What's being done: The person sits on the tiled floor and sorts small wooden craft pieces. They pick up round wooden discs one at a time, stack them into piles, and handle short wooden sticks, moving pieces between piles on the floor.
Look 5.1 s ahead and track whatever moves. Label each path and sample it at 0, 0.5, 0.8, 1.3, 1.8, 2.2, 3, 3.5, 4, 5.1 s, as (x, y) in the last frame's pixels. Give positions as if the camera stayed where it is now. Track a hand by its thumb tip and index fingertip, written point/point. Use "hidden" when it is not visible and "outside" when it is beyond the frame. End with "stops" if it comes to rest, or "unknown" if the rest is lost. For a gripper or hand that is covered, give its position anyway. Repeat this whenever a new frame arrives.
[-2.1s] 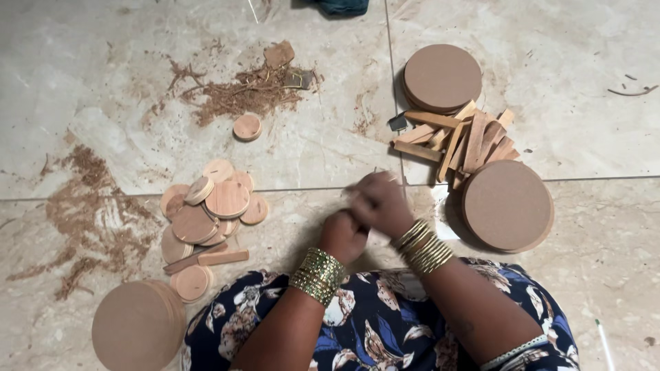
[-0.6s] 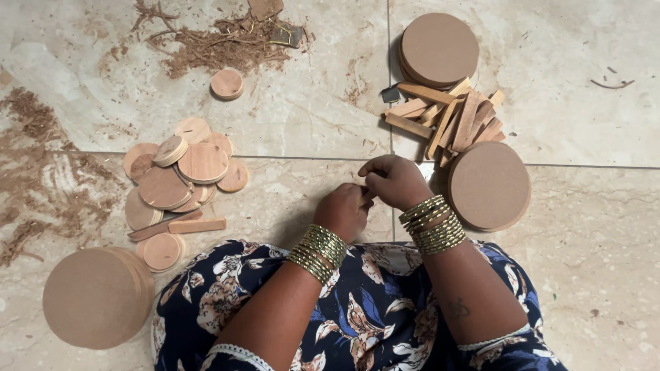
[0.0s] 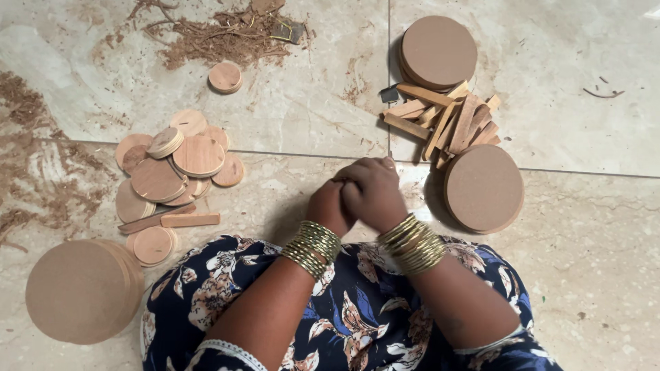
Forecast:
large brown wooden disc: (366, 191) (366, 187) (359, 189) (348, 192) (367, 184) (352, 180) (368, 180) (359, 176) (344, 181) hidden
left hand: (358, 193)/(354, 187) (357, 200)/(354, 185) (350, 195)/(346, 189) (353, 197)/(349, 190) (358, 201)/(356, 184) (357, 192)/(354, 181) (354, 199)/(354, 182) (352, 193)/(348, 180) (354, 190)/(349, 177) (347, 196)/(341, 189)
right hand: (356, 181)/(347, 177) (382, 155)/(371, 155) (342, 177)/(334, 174) (360, 166)/(351, 165) (384, 148)/(374, 150) (363, 151)/(354, 151) (383, 144)/(374, 144) (378, 141)/(363, 139) (354, 161)/(347, 159) (355, 170)/(348, 170)

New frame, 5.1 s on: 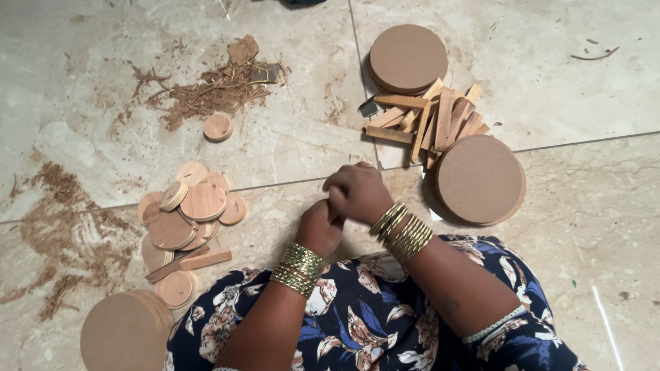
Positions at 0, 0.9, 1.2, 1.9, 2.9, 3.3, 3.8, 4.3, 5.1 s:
large brown wooden disc: hidden (351, 189) hidden hidden (336, 199) (344, 202) (335, 194) (328, 195) (339, 183)
left hand: (340, 214)/(334, 208) (348, 208)/(344, 190) (348, 207)/(343, 200) (345, 207)/(341, 201) (339, 213)/(338, 199) (337, 205)/(332, 190) (303, 181)/(314, 180) (308, 182)/(308, 170) (304, 168)/(308, 164)
right hand: (340, 187)/(335, 188) (357, 154)/(344, 156) (332, 189)/(324, 185) (333, 190)/(327, 189) (346, 172)/(334, 171) (368, 157)/(352, 161) (322, 187)/(321, 165) (327, 182)/(333, 164) (366, 162)/(355, 131)

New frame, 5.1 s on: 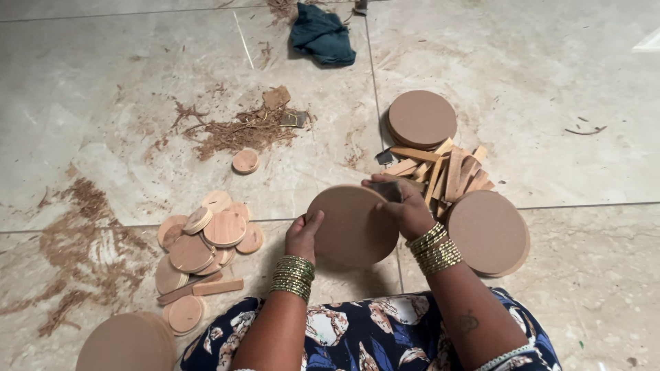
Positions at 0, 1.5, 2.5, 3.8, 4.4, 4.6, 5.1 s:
large brown wooden disc: (353, 227) (362, 222) (353, 233) (365, 234) (377, 241) (373, 233) (373, 224)
left hand: (321, 209)/(323, 207) (353, 242)/(357, 223) (357, 241)/(357, 220) (367, 240)/(368, 226) (372, 246)/(367, 228) (367, 244)/(367, 225) (367, 241)/(364, 220)
right hand: (381, 209)/(373, 181) (390, 183)/(380, 179) (364, 201)/(360, 204) (373, 195)/(370, 198) (395, 190)/(384, 197) (393, 188)/(383, 197) (389, 196)/(376, 202)

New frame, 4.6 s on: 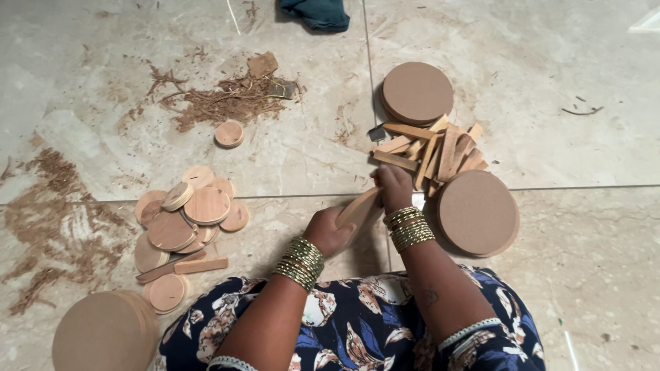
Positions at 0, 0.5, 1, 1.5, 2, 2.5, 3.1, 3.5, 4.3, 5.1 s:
large brown wooden disc: (360, 213) (360, 204) (347, 206) (340, 203) (334, 201) (349, 200) (319, 205) (321, 200) (319, 197) (314, 203)
left hand: (354, 224)/(354, 204) (354, 221)/(351, 200) (357, 215)/(353, 211) (346, 221)/(350, 208) (324, 194)/(318, 177) (335, 203)/(339, 198) (304, 198)/(304, 196) (301, 199)/(304, 196) (310, 201)/(312, 196) (311, 208)/(313, 207)
right hand: (382, 167)/(372, 177) (377, 176)/(364, 181) (348, 179)/(345, 183) (344, 189)/(339, 186) (339, 206)/(340, 191) (363, 191)/(364, 189) (333, 206)/(333, 196) (353, 181)/(348, 177) (325, 205)/(322, 198) (352, 182)/(343, 186)

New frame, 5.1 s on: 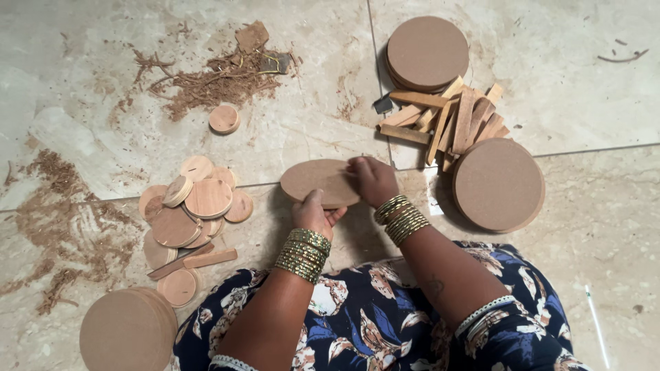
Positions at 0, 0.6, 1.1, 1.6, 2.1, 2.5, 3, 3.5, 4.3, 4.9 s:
large brown wooden disc: (322, 183) (320, 181) (317, 178) (336, 181) (347, 188) (352, 181) (351, 191) (344, 194) (361, 189) (374, 184)
small dark piece of sandpaper: hidden hidden hidden (352, 147) (362, 151) (369, 154) hidden hidden hidden hidden
left hand: (318, 190)/(320, 187) (321, 189)/(321, 185) (319, 187)/(319, 183) (328, 188)/(320, 193) (353, 192)/(353, 187) (340, 196)/(345, 178) (349, 203)/(352, 182) (351, 200)/(348, 191) (354, 202)/(351, 196) (360, 209)/(365, 185)
right hand: (359, 159)/(350, 164) (363, 154)/(353, 157) (351, 164)/(344, 166) (370, 137)/(354, 141) (338, 160)/(350, 170) (375, 140)/(364, 153) (377, 149)/(372, 160) (349, 165)/(354, 173) (334, 174)/(341, 176) (423, 126)/(400, 141)

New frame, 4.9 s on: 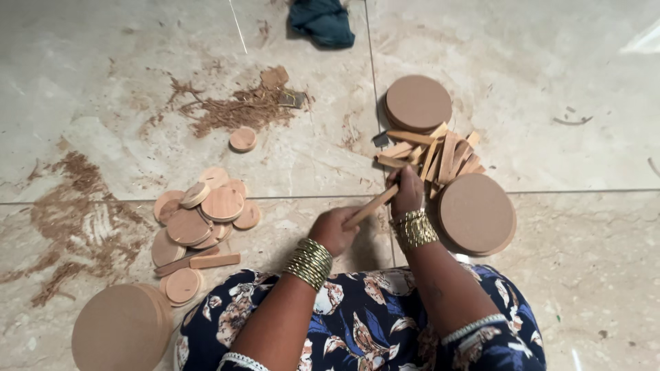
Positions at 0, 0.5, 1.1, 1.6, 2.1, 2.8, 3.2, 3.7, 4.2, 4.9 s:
large brown wooden disc: (371, 206) hidden hidden (286, 164) (193, 281) (164, 309) (113, 302) stops
large brown wooden disc: (476, 212) (476, 212) (476, 212) (476, 212) (476, 212) (476, 212) (476, 212) (476, 212) (458, 214) (410, 211)
small dark piece of sandpaper: hidden hidden hidden (327, 173) (278, 204) (212, 246) (302, 231) (501, 232) (470, 233) (431, 201)
left hand: (357, 229)/(362, 209) (360, 216)/(357, 210) (327, 209)/(327, 201) (227, 203)/(222, 186) (122, 335)/(110, 319) (138, 338)/(117, 331) (130, 279)/(109, 263) (382, 237)/(381, 216) (430, 213)/(417, 204) (388, 223)/(378, 223)
right hand: (413, 162)/(394, 173) (339, 203)/(340, 198) (300, 187)/(306, 185) (324, 138)/(300, 145) (192, 269)/(190, 270) (204, 228)/(188, 223) (312, 203)/(297, 209) (523, 217)/(512, 215) (481, 216)/(497, 213) (443, 200)/(446, 179)

